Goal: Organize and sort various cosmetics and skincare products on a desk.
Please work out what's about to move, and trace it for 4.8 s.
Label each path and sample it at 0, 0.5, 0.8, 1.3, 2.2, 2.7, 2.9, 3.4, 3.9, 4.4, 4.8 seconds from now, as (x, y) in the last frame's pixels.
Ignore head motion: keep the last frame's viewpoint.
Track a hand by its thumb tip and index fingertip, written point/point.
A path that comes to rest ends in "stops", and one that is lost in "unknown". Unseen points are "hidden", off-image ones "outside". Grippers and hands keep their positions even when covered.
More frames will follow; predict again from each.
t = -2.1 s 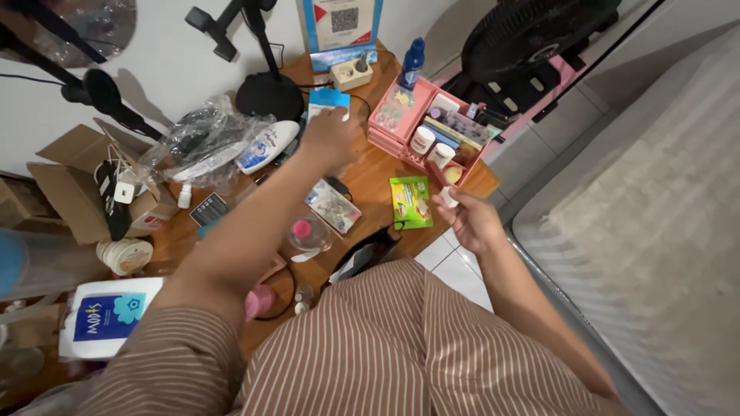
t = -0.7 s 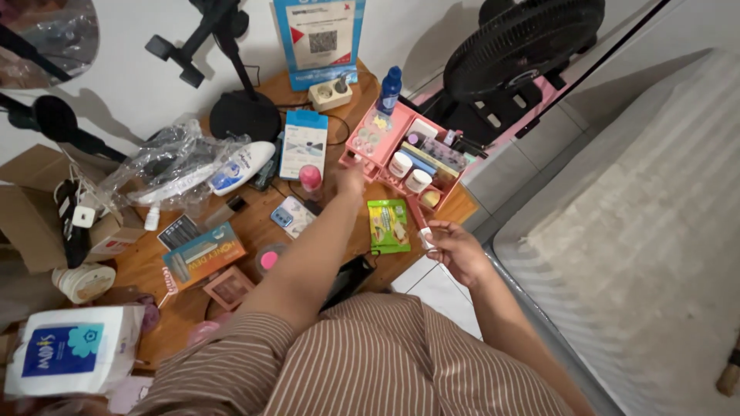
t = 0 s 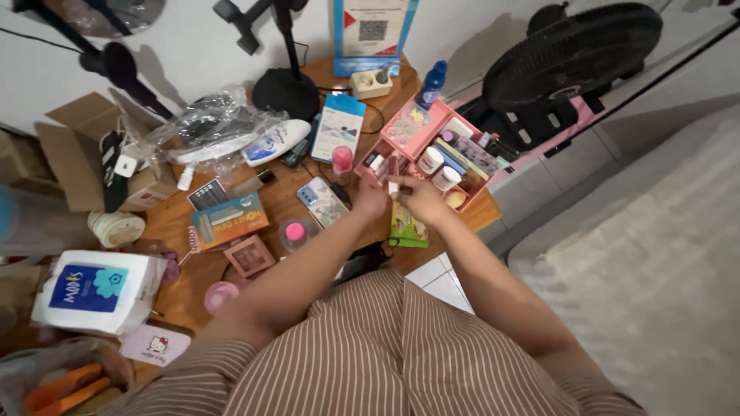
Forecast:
reddish lip gloss tube with white cap: (393, 177) (379, 161) hidden hidden hidden hidden hidden hidden hidden hidden hidden
small pink organizer drawer: (379, 164) (376, 160) (374, 164) (391, 155) (377, 165) stops
translucent pink bottle: (221, 298) (221, 298) (221, 298) (221, 298) (221, 298) (221, 298) (207, 297) (159, 315) outside outside outside
clear bottle with bright pink cap: (297, 233) (297, 233) (297, 233) (297, 233) (297, 233) (279, 221) (279, 206) (232, 217) outside outside outside
left hand: (393, 180)/(389, 161) (377, 181)/(373, 168) (372, 179)/(373, 176) (384, 151)/(392, 150) (182, 220)/(184, 204) (198, 327)/(167, 328) (237, 293)/(182, 304) (189, 308)/(150, 302) outside outside outside
right hand: (396, 195)/(390, 176) (374, 184)/(372, 164) (379, 176)/(381, 148) (411, 199)/(409, 190) (292, 249)/(263, 196) (271, 247)/(257, 208) (274, 234)/(260, 189) (219, 255)/(199, 195) outside outside outside

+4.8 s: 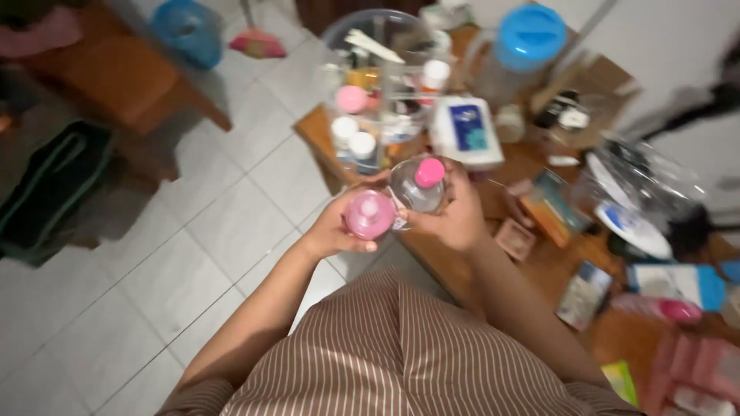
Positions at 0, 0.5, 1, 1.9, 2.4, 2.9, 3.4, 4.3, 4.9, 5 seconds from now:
translucent pink bottle: (369, 216) (501, 243) (448, 255) (135, 376) outside outside outside outside outside outside
clear bottle with bright pink cap: (415, 188) (562, 239) (567, 217) (202, 255) (68, 305) outside outside outside outside outside
left hand: (376, 251)/(386, 194) (501, 274)/(509, 223) (453, 273)/(440, 220) (166, 380)/(135, 328) outside/(35, 415) outside outside outside outside outside
right hand: (403, 213)/(426, 161) (587, 264)/(617, 226) (598, 238)/(643, 200) (189, 303)/(146, 238) (44, 342)/outside outside outside outside outside outside

